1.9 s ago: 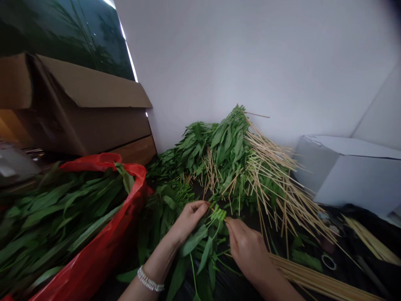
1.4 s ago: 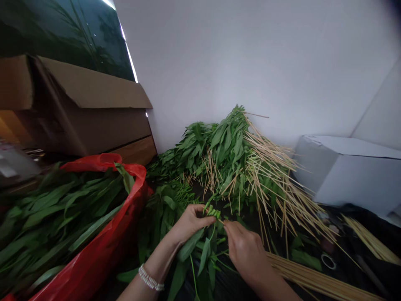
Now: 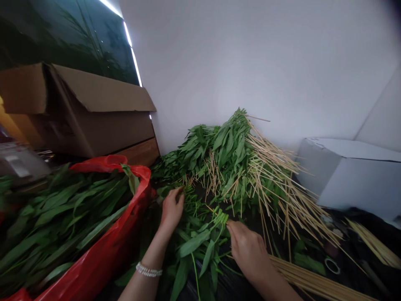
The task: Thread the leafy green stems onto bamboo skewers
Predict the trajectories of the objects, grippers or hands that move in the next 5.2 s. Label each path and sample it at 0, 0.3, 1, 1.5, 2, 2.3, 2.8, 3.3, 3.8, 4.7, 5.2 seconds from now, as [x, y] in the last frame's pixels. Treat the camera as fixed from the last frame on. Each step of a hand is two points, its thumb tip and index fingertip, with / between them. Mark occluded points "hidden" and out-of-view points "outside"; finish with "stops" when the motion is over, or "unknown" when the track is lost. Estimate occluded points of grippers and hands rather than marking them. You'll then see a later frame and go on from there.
bamboo skewer with leafy greens: [221, 217] [221, 217] [218, 219] [219, 219] [221, 218] [221, 217] [222, 217] [221, 217] [221, 218] [220, 219] [207, 255]
thin leafy green stem: hidden hidden hidden [180, 146] [200, 198] [201, 204] [206, 202] [208, 202] [209, 202] [212, 212] hidden
left hand: [185, 195]/[186, 188] [186, 201]/[189, 195] [190, 190]/[192, 189] [180, 142]/[180, 139] [203, 196]/[203, 194] [203, 200]/[203, 198] [208, 205]/[211, 206] [210, 205]/[212, 205] [209, 206]/[211, 203] [200, 199]/[205, 198] [203, 209]/[206, 207]
right hand: [234, 229]/[227, 230] [234, 228]/[226, 229] [231, 231]/[225, 232] [232, 231]/[225, 233] [233, 229]/[226, 228] [232, 228]/[227, 228] [233, 227]/[227, 227] [234, 227]/[227, 226] [233, 228]/[226, 227] [233, 230]/[228, 236] [222, 261]/[221, 269]

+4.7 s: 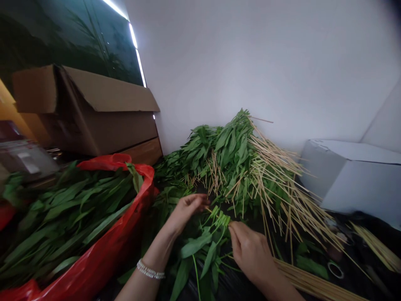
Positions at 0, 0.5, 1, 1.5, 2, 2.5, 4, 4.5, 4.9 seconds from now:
bamboo skewer with leafy greens: [222, 219] [207, 253] [208, 248] [225, 216] [222, 217] [222, 217] [221, 218] [213, 207] [237, 156]
short leafy green stem: hidden [208, 205] [210, 204] [207, 201] [207, 203] [211, 209] [212, 212] [203, 199] hidden
left hand: [203, 198]/[207, 198] [205, 209]/[208, 207] [203, 210]/[207, 205] [208, 205]/[208, 203] [208, 203]/[209, 201] [212, 210]/[212, 206] [212, 212]/[210, 210] [209, 207]/[208, 207] [208, 212]/[206, 195]
right hand: [234, 231]/[230, 236] [223, 260]/[222, 269] [222, 254]/[222, 265] [238, 228]/[230, 226] [237, 229]/[229, 228] [237, 229]/[228, 227] [235, 230]/[228, 234] [234, 228]/[229, 222] [264, 192]/[260, 189]

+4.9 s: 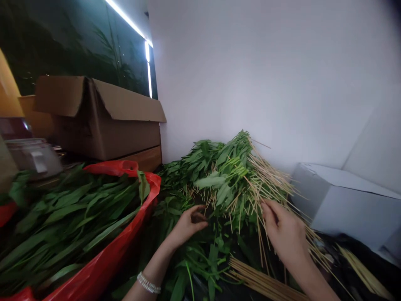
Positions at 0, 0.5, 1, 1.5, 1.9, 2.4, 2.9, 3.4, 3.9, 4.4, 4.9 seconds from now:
bamboo skewer with leafy greens: [241, 173] [221, 168] [240, 121] [251, 135] [251, 137] stops
bamboo skewer: hidden hidden hidden hidden hidden hidden hidden [226, 221] [228, 229] [227, 233] [228, 233]
left hand: [210, 224]/[207, 208] [209, 225]/[210, 221] [207, 225]/[209, 222] [206, 225]/[209, 222] [208, 224]/[210, 222] [214, 223]/[213, 221] [203, 207]/[205, 207] [197, 211]/[198, 212] [207, 217]/[203, 216] [203, 210]/[202, 206] [206, 218]/[208, 218]
right hand: [264, 208]/[260, 205] [247, 193]/[242, 188] [250, 138]/[249, 134] [256, 151]/[260, 146] unknown

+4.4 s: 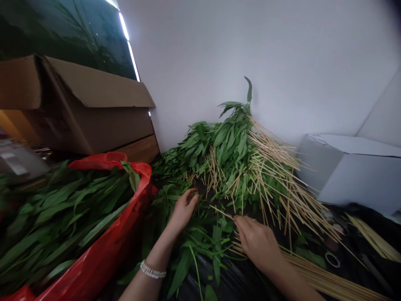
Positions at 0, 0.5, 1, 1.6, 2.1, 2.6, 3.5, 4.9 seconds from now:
bamboo skewer: [227, 215] [228, 215] [229, 215] [230, 213] [233, 209] [228, 210] [224, 213] [231, 211]
green stem with broad leaf: [203, 288] [203, 288] [203, 292] [223, 266] [228, 239] [207, 242] [200, 241] [213, 251]
left hand: [200, 195]/[200, 191] [204, 203]/[206, 202] [203, 254]/[206, 241] [201, 220]/[200, 222] [206, 203]/[204, 200] [205, 203]/[205, 200] [205, 202]/[207, 203] [224, 242]/[226, 243]
right hand: [240, 224]/[234, 223] [240, 222]/[236, 224] [241, 221]/[238, 224] [241, 220]/[239, 222] [243, 217]/[241, 219] [241, 222]/[233, 215] [240, 226]/[230, 217] [243, 224]/[237, 219]

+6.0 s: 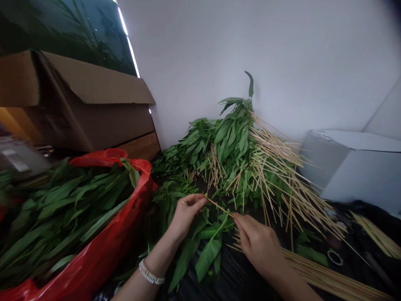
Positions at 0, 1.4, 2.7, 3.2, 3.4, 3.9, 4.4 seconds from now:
green stem piece: [206, 196] [215, 210] [227, 216] hidden hidden hidden hidden
left hand: [209, 200]/[206, 198] [218, 211]/[219, 214] unknown
right hand: [240, 224]/[230, 215] [237, 227]/[226, 222] [240, 224]/[232, 219] stops

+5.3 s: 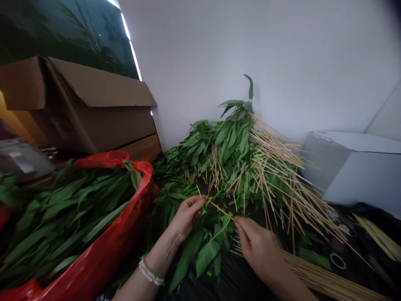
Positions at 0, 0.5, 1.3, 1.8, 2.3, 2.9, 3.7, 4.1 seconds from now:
slender green stem with small leaf: [209, 201] [211, 200] [212, 207] [221, 217] [222, 215] [223, 216] [223, 218] [225, 215]
long thin green stem: hidden hidden hidden [208, 203] [205, 206] [207, 210] [209, 218] [217, 219]
left hand: [207, 200]/[207, 199] [207, 200]/[208, 199] [211, 204]/[211, 204] [208, 202]/[210, 195] [207, 199]/[209, 194] [208, 199]/[212, 201] [214, 206]/[217, 211] [215, 207]/[213, 201]

